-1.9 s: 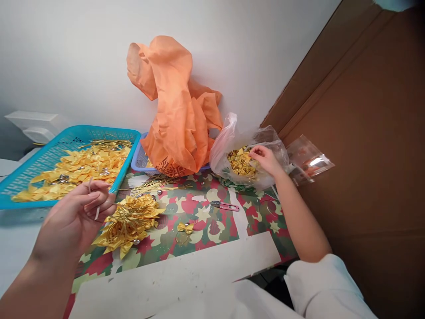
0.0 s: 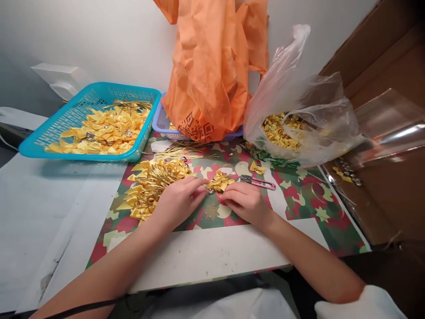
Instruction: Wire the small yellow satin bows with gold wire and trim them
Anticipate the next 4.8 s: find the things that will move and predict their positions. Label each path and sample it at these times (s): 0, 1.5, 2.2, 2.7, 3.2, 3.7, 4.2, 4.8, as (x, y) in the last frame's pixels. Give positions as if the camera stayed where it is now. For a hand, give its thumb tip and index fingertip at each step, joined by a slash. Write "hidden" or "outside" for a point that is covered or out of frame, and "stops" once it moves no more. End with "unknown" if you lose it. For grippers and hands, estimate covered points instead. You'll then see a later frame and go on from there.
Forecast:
pink-handled thread snips: (258, 183) hidden hidden (255, 180) (237, 180) (228, 192) stops
bunch of yellow bows on a string: (154, 184) (168, 184) stops
yellow satin bow with gold loop: hidden (231, 190) (219, 191) (216, 191) stops
left hand: (205, 189)/(208, 185) (211, 204)/(213, 195) (217, 200)/(210, 211) (213, 199)/(206, 209) (213, 199)/(205, 212) (212, 202)/(206, 213) (214, 201)/(205, 215) (214, 199)/(205, 213)
right hand: (224, 196)/(221, 203) (239, 175)/(235, 178) (232, 190)/(234, 191) (259, 180)/(260, 183) (241, 180)/(234, 190) (230, 191)/(230, 199) (232, 191)/(232, 198) (229, 189)/(233, 200)

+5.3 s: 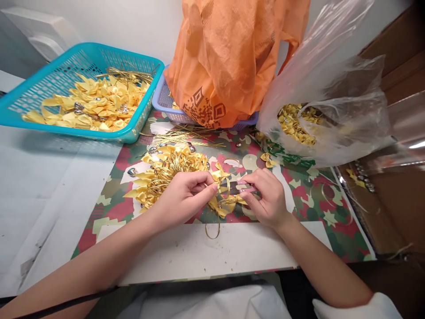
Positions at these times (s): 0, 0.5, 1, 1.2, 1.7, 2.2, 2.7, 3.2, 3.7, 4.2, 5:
pink-handled thread snips: (244, 187) (241, 185) (239, 187) (238, 187) (238, 187) (238, 187) (241, 183) (273, 169) (283, 177) (281, 168) (241, 214)
bunch of yellow bows on a string: (167, 173) (166, 173) (165, 174) (165, 174) (166, 173) (166, 174) (165, 173) (165, 172) (171, 175) (166, 171) (158, 167)
yellow satin bow with gold loop: (220, 180) (219, 181) (218, 181) (219, 181) (218, 180) (217, 180) (217, 180) (218, 181) (228, 188) (250, 180) (250, 169)
yellow satin bow with gold loop: (234, 201) (234, 201) (234, 201) (234, 201) (234, 201) (234, 201) (234, 201) (234, 201) (234, 201) (234, 201) (230, 190)
left hand: (218, 185)/(209, 201) (217, 185)/(208, 200) (216, 187)/(208, 200) (217, 187)/(209, 200) (218, 186)/(209, 199) (217, 189)/(210, 200) (218, 188)/(210, 199) (217, 188)/(208, 199) (226, 196)/(217, 208) (215, 183)/(211, 186) (207, 177)/(199, 184)
right hand: (241, 192)/(241, 187) (239, 190)/(242, 183) (239, 193)/(243, 184) (239, 193)/(243, 185) (237, 192)/(243, 185) (238, 191)/(243, 186) (240, 189)/(245, 181) (264, 177)/(263, 180) (239, 186)/(264, 189) (253, 172)/(275, 178) (241, 184)/(244, 200)

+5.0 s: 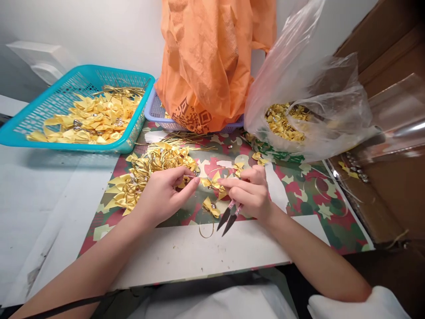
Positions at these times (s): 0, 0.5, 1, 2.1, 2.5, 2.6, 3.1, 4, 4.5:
pink-handled thread snips: (232, 212) (230, 220) (251, 174) (270, 170) (277, 168) (278, 169) (276, 169) (241, 169) (218, 157)
yellow satin bow with gold loop: (238, 168) (238, 168) (238, 172) (230, 180) (231, 177) (234, 176) (233, 183) (211, 195) (199, 195)
left hand: (198, 180)/(193, 187) (203, 190)/(199, 199) (197, 184)/(193, 190) (203, 188)/(200, 190) (201, 186)/(198, 190) (201, 186)/(197, 190) (201, 186)/(197, 189) (204, 187)/(200, 197) (206, 186)/(198, 198)
right hand: (230, 183)/(235, 198) (225, 187)/(233, 202) (241, 175)/(254, 181) (237, 173)/(262, 182) (250, 173)/(261, 181) (252, 175)/(263, 181) (250, 178)/(260, 181) (216, 180)/(231, 184) (194, 173)/(210, 176)

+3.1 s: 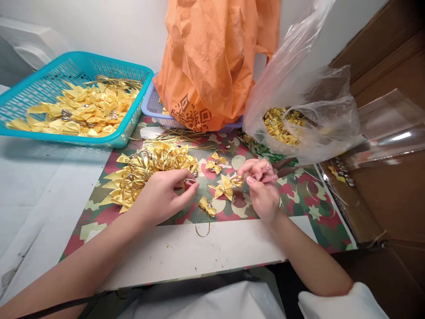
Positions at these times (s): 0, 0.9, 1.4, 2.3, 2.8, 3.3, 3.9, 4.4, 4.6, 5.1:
pink-handled thread snips: (274, 171) (240, 169) (221, 157) (216, 180) (215, 181) (258, 162) (261, 166) (264, 170) stops
bunch of yellow bows on a string: (150, 172) (152, 172) (146, 172) (148, 172) (148, 172) (148, 172) (145, 173) (143, 174) (144, 174) (139, 184)
yellow satin bow with gold loop: (231, 183) (210, 193) (198, 193) (196, 177) (196, 178) (198, 181) (228, 175) hidden hidden hidden
left hand: (198, 185)/(194, 188) (201, 186)/(197, 196) (204, 184)/(195, 197) (203, 186)/(192, 198) (203, 188)/(191, 200) (202, 186)/(192, 198) (199, 178)/(200, 186) (198, 179)/(195, 185) (196, 179)/(194, 184) (167, 173)/(179, 170)
right hand: (248, 178)/(258, 182) (215, 179)/(229, 183) (193, 171)/(209, 174) (214, 177)/(233, 186) (208, 177)/(232, 189) (255, 163)/(258, 164) (231, 161)/(228, 163) (226, 155)/(229, 149) (229, 159)/(228, 152) (232, 157)/(226, 156)

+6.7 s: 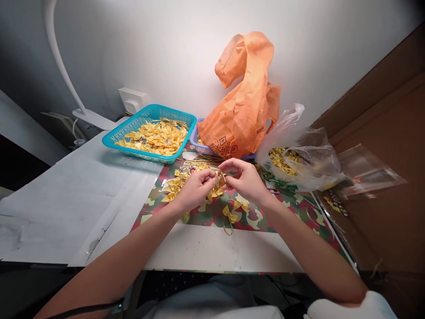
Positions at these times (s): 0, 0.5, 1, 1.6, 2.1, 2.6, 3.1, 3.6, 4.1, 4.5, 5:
bunch of yellow bows on a string: (190, 189) (192, 187) (202, 181) (209, 183) (208, 181) (200, 181) (202, 180) (202, 185) (201, 181) (199, 179) (192, 180)
left hand: (221, 178)/(220, 186) (220, 177)/(218, 184) (193, 155)/(199, 150) (227, 164)/(224, 173) (224, 162)/(219, 173) (209, 157)/(208, 158) (199, 160)/(204, 165) (201, 170)/(203, 173) (190, 176)/(182, 172) (189, 163)/(179, 153) (166, 151)/(155, 141)
right hand: (225, 179)/(218, 171) (220, 178)/(221, 169) (240, 158)/(247, 150) (221, 154)/(225, 145) (217, 154)/(215, 157) (202, 173)/(204, 176) (211, 164)/(209, 165) (202, 166)/(196, 170) (223, 182)/(223, 184) (222, 156)/(216, 156) (214, 172)/(212, 176)

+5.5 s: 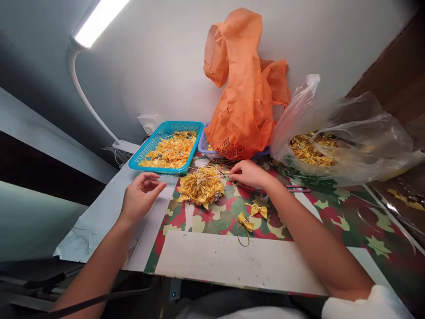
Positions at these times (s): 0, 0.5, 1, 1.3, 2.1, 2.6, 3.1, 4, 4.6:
yellow satin bow with gold loop: (246, 222) (246, 222) (246, 222) (246, 222) (246, 222) (247, 221) (255, 219) (258, 219) (255, 216)
yellow satin bow with gold loop: (259, 211) (259, 211) (259, 211) (259, 211) (259, 211) (259, 210) (262, 205) (258, 200) (258, 200)
left hand: (167, 184)/(159, 178) (166, 188)/(163, 187) (167, 186)/(166, 184) (172, 185)/(172, 183) (233, 235)/(237, 229) (245, 229)/(244, 218) (250, 228)/(246, 222) (252, 219)/(251, 222) (257, 223)/(252, 218)
right hand: (231, 177)/(229, 181) (230, 173)/(230, 178) (229, 177)/(231, 182) (228, 176)/(229, 182) (260, 195)/(259, 194) (258, 225)/(260, 218) (269, 213)/(265, 205) (265, 218)/(259, 219) (262, 217)/(263, 222)

